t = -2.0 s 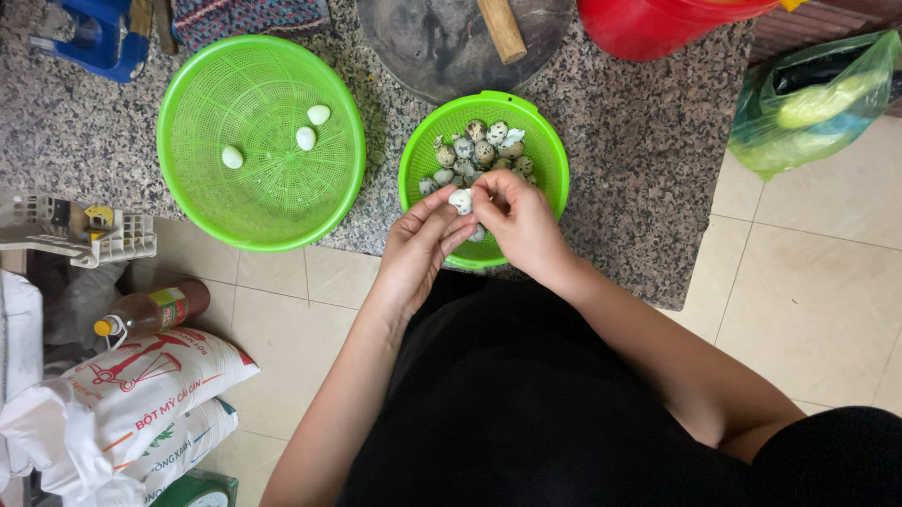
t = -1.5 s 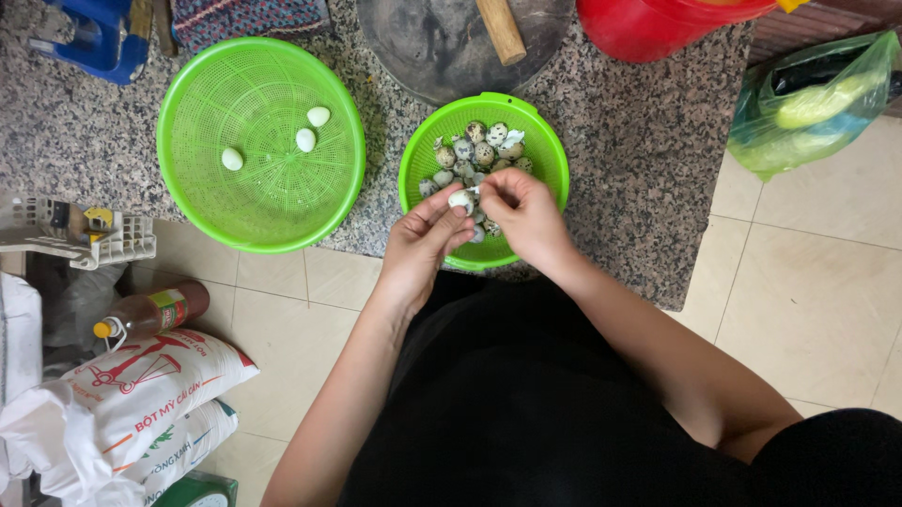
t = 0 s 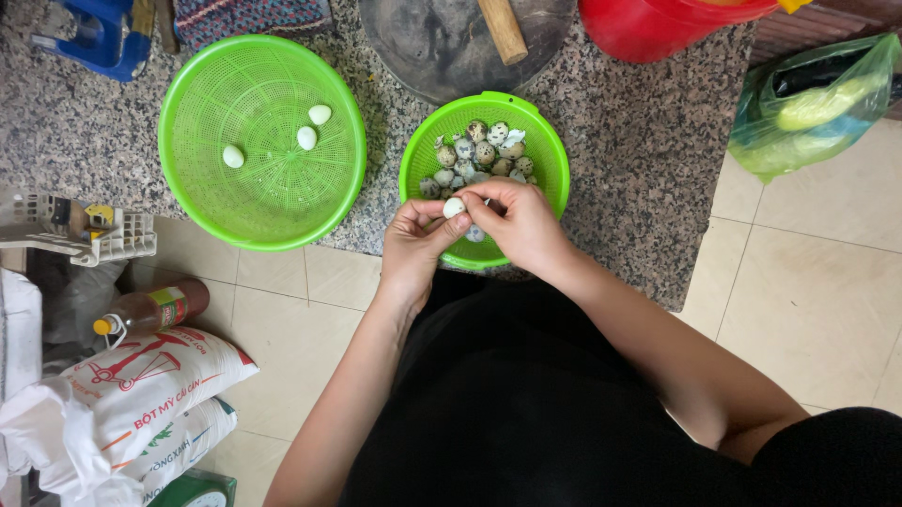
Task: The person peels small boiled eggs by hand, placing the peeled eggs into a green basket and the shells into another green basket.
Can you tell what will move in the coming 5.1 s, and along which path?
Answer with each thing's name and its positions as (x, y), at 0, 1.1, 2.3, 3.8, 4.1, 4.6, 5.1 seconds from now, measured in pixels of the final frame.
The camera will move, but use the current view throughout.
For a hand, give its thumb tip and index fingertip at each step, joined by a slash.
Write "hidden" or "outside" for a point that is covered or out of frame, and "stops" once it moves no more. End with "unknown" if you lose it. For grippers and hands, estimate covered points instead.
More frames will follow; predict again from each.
left hand: (462, 219)/(450, 208) (452, 208)/(456, 194) (429, 198)/(460, 185) (455, 213)/(449, 204) (458, 216)/(451, 210) (446, 206)/(460, 189) (449, 204)/(459, 187)
right hand: (465, 203)/(459, 197) (466, 193)/(462, 187) (490, 174)/(487, 173) (462, 197)/(457, 191) (464, 198)/(462, 197) (479, 183)/(472, 180) (463, 197)/(461, 180)

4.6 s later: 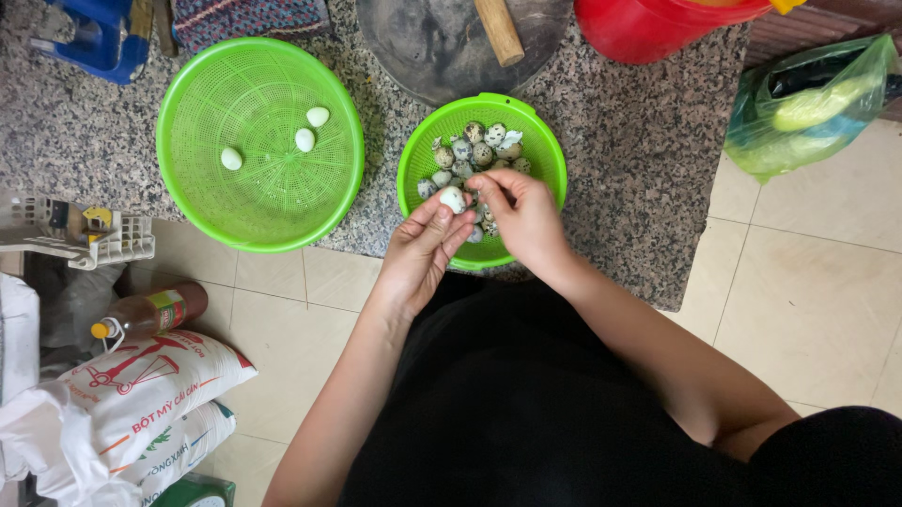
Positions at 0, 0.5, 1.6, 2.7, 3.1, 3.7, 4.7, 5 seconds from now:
left hand: (445, 208)/(459, 191) (448, 206)/(457, 189) (445, 207)/(451, 185) (447, 210)/(456, 185) (452, 215)/(442, 180) (447, 221)/(429, 179) (450, 214)/(435, 185) (455, 215)/(438, 189)
right hand: (478, 185)/(471, 182) (462, 199)/(460, 182) (465, 191)/(464, 187) (484, 178)/(476, 174) (494, 169)/(486, 166) (480, 192)/(471, 174) (466, 211)/(458, 192) (471, 204)/(464, 193)

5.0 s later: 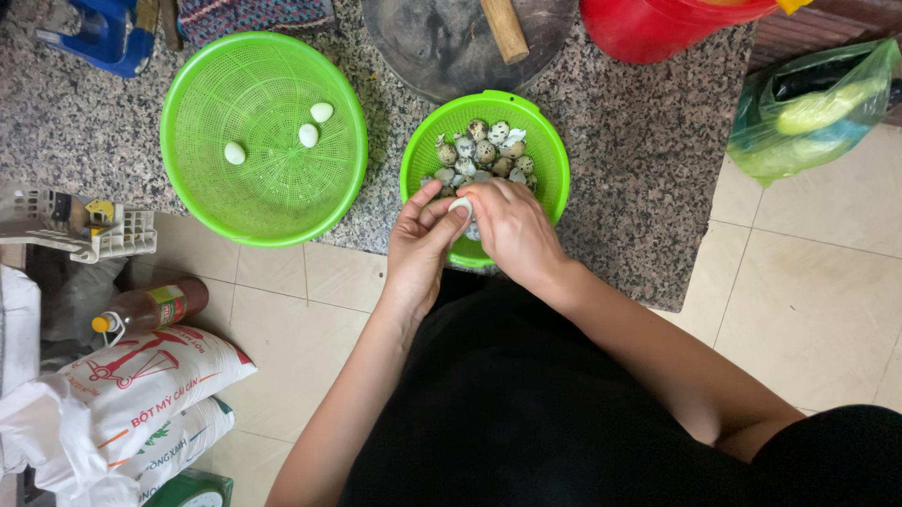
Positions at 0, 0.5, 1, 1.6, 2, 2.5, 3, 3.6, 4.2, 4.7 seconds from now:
left hand: (458, 212)/(440, 185) (459, 210)/(439, 181) (448, 207)/(435, 180) (456, 222)/(424, 174) (452, 217)/(419, 172) (457, 218)/(427, 172) (453, 217)/(426, 173) (455, 219)/(430, 174) (434, 205)/(422, 174) (445, 212)/(427, 176)
right hand: (474, 201)/(467, 190) (468, 198)/(471, 187) (477, 184)/(462, 188) (484, 190)/(482, 177) (464, 211)/(457, 189) (468, 200)/(468, 191) (465, 208)/(464, 194) (471, 202)/(471, 196) (473, 197)/(481, 207) (463, 208)/(460, 196)

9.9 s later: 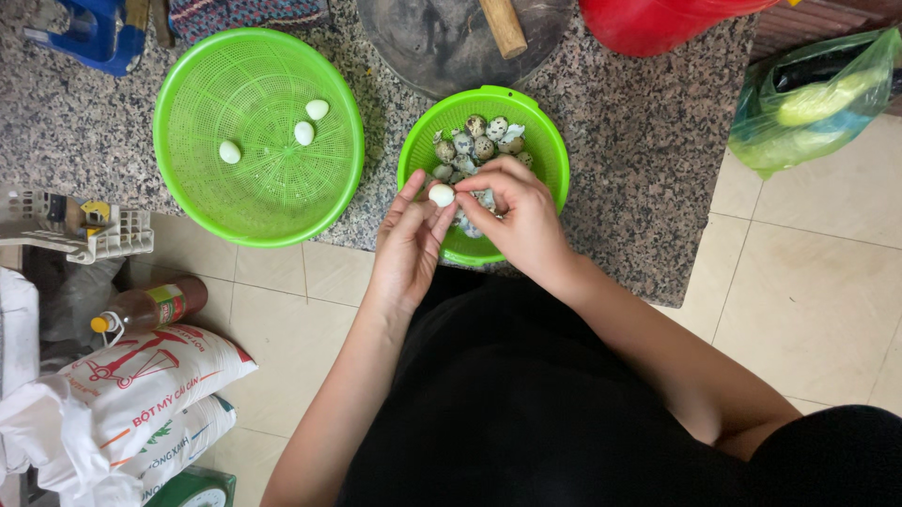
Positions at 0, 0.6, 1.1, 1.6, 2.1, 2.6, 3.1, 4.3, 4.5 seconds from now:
white peeled quail egg: (441, 194) (436, 197) (433, 190) (440, 190) (320, 127) stops
speckled quail egg: hidden hidden hidden hidden hidden hidden (519, 180) (567, 187) (593, 174)
left hand: (427, 199)/(423, 173) (421, 200)/(427, 173) (419, 191)/(428, 179) (429, 194)/(429, 179) (286, 172)/(295, 169) (440, 244)/(467, 253) (492, 271)/(493, 252) (461, 241)/(465, 220) (512, 262)/(495, 227)
right hand: (461, 200)/(462, 187) (474, 187)/(486, 181) (460, 199)/(459, 186) (458, 200)/(467, 193) (499, 200)/(511, 207) (514, 170)/(528, 167) (505, 182)/(513, 175) (552, 194)/(565, 173) (577, 181)/(590, 165)

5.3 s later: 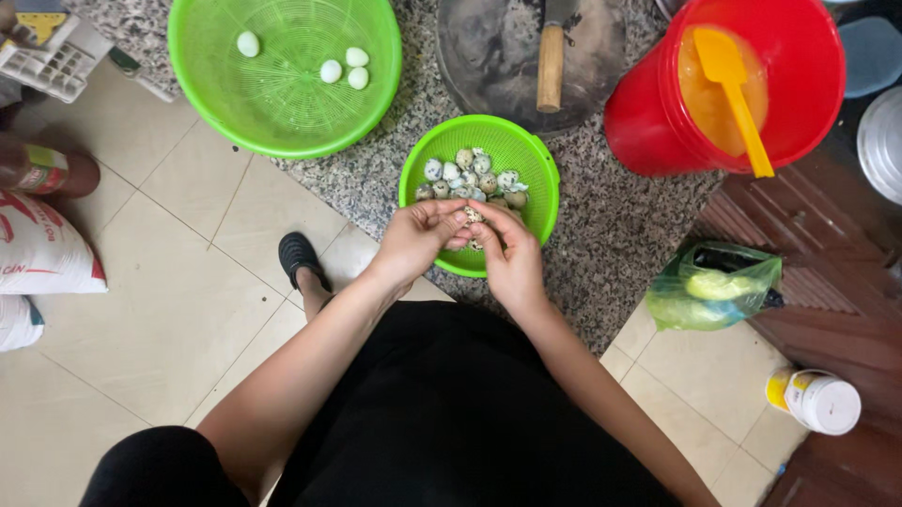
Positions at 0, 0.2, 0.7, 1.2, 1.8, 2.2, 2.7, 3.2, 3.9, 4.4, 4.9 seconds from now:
left hand: (462, 215)/(470, 206) (459, 210)/(466, 207) (457, 215)/(463, 213) (462, 223)/(466, 223) (458, 224)/(461, 208) (459, 225)/(448, 223) (446, 224)/(433, 215) (460, 226)/(469, 217) (455, 228)/(459, 209) (446, 215)/(453, 199) (457, 230)/(457, 210)
right hand: (474, 224)/(474, 198) (464, 236)/(478, 188) (466, 239)/(474, 200) (466, 239)/(471, 220) (469, 233)/(477, 210) (468, 232)/(475, 212) (472, 232)/(480, 208) (472, 237)/(480, 216) (473, 234)/(475, 230) (478, 229)/(480, 216) (485, 217)/(480, 207)

